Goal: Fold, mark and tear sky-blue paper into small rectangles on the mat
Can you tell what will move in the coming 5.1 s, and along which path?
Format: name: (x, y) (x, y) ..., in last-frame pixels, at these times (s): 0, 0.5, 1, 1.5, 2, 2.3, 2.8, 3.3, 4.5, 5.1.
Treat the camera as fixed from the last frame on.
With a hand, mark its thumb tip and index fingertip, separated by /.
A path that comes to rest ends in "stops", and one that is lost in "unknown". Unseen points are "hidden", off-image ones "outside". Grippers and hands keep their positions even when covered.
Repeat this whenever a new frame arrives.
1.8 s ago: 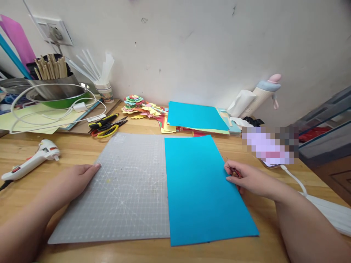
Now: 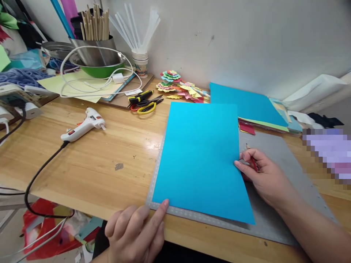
sky-blue paper sheet: (203, 157) (203, 159) (202, 160) (203, 161) (203, 161) (203, 161) (204, 161) (203, 161) (198, 164) (198, 164)
red and black pencil: (252, 163) (252, 161) (254, 164) (254, 164) (254, 163) (254, 164) (255, 164) (255, 165) hidden (168, 130)
left hand: (155, 216)/(168, 201) (155, 215)/(162, 204) (154, 216)/(162, 205) (154, 216)/(162, 206) (155, 216)/(163, 206) (153, 216)/(162, 206) (151, 215)/(162, 210) (151, 215)/(162, 208) (157, 216)/(164, 207) (166, 220)/(167, 211)
right hand: (235, 159)/(245, 163) (232, 162)/(243, 164) (233, 163)/(244, 166) stops

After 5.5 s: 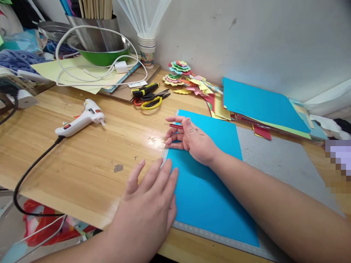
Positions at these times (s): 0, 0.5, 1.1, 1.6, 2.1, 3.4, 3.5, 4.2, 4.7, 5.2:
red and black pencil: (179, 126) (184, 141) (182, 144) (182, 144) (184, 138) (184, 144) (185, 144) (184, 143) (196, 139) (287, 257)
left hand: (175, 192)/(178, 173) (175, 188)/(180, 169) (175, 188)/(181, 169) (175, 188)/(181, 169) (175, 187)/(181, 169) (175, 188)/(181, 169) (175, 187)/(181, 170) (175, 187)/(181, 169) (185, 198)/(180, 171) (183, 197)/(179, 170)
right hand: (184, 116)/(167, 121) (160, 143)/(175, 148) (167, 143)/(182, 149) (167, 144)/(182, 149) (164, 137)/(175, 144) (170, 142)/(186, 148) (170, 141)/(186, 147) (169, 140)/(184, 148) (186, 130)/(186, 138) (260, 248)/(236, 229)

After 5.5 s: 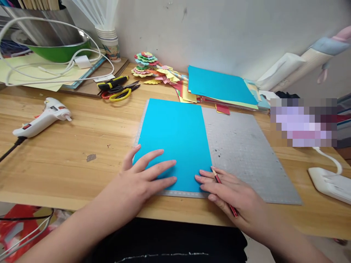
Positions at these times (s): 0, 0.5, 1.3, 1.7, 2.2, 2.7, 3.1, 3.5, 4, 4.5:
red and black pencil: (224, 191) (206, 207) (203, 207) (203, 206) (203, 204) (203, 206) (202, 204) (202, 203) (228, 180) (252, 178)
left hand: (159, 181)/(174, 179) (161, 186)/(175, 182) (162, 187)/(175, 182) (162, 187)/(175, 182) (162, 186)/(175, 181) (161, 186)/(175, 182) (158, 182)/(175, 181) (158, 183)/(175, 181) (137, 173)/(140, 168) (118, 174)/(126, 159)
right hand: (212, 197)/(196, 185) (194, 200)/(195, 206) (194, 201)/(196, 206) (194, 201)/(195, 205) (194, 200)/(196, 204) (194, 201)/(195, 204) (193, 199)/(196, 204) (193, 200)/(197, 205) (224, 175)/(210, 173) (239, 175)/(231, 170)

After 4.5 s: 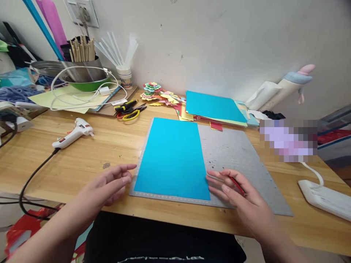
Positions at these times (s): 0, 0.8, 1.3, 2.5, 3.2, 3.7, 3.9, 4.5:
sky-blue paper sheet: (174, 155) (176, 155) (172, 165) (177, 145) (172, 140) (167, 142) stops
red and black pencil: (235, 183) (232, 192) hidden (217, 155) (205, 137) (205, 142) (206, 142) (214, 138)
left hand: (131, 176)/(136, 167) (159, 179)/(151, 191) (190, 230)/(190, 208) (163, 159)/(182, 141) (192, 161)/(197, 150) (184, 163)/(192, 161) stops
right hand: (224, 181)/(220, 177) (219, 188)/(211, 183) (221, 222)/(241, 250) (204, 151)/(200, 152) (198, 139)/(199, 138) (197, 142)/(197, 143) (200, 143)/(199, 145) (208, 136)/(208, 140)

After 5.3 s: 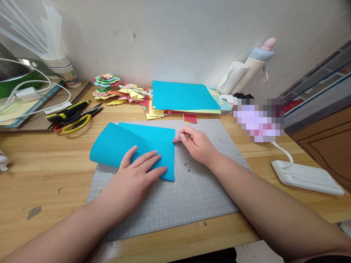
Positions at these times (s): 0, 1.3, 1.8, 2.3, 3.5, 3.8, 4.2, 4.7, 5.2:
red and black pencil: (185, 137) (185, 137) (184, 140) (185, 139) (187, 148) (190, 142) (188, 143) stops
left hand: (155, 175)/(166, 171) (154, 176)/(166, 172) (156, 176)/(167, 172) (156, 176)/(167, 172) (155, 176)/(166, 172) (156, 176)/(167, 171) (156, 175)/(166, 172) (157, 181)/(167, 173) (162, 192)/(172, 186)
right hand: (181, 135)/(181, 141) (180, 135)/(179, 139) (180, 142)/(180, 146) (181, 139)/(181, 143) (182, 148)/(181, 154) (184, 141)/(181, 146) (182, 144)/(175, 147) (182, 143)/(186, 146) (182, 144)/(181, 147)

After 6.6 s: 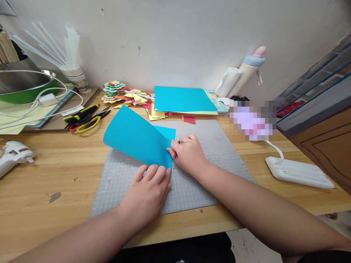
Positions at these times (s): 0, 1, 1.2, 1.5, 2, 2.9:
sky-blue paper sheet: (143, 140) (143, 145) (143, 147) (142, 147) (142, 148) (143, 156)
left hand: (169, 182)/(171, 172) (144, 173)/(146, 172) (127, 169)/(125, 168) (115, 168)/(111, 170) (115, 155)/(110, 145) (170, 192)/(177, 177)

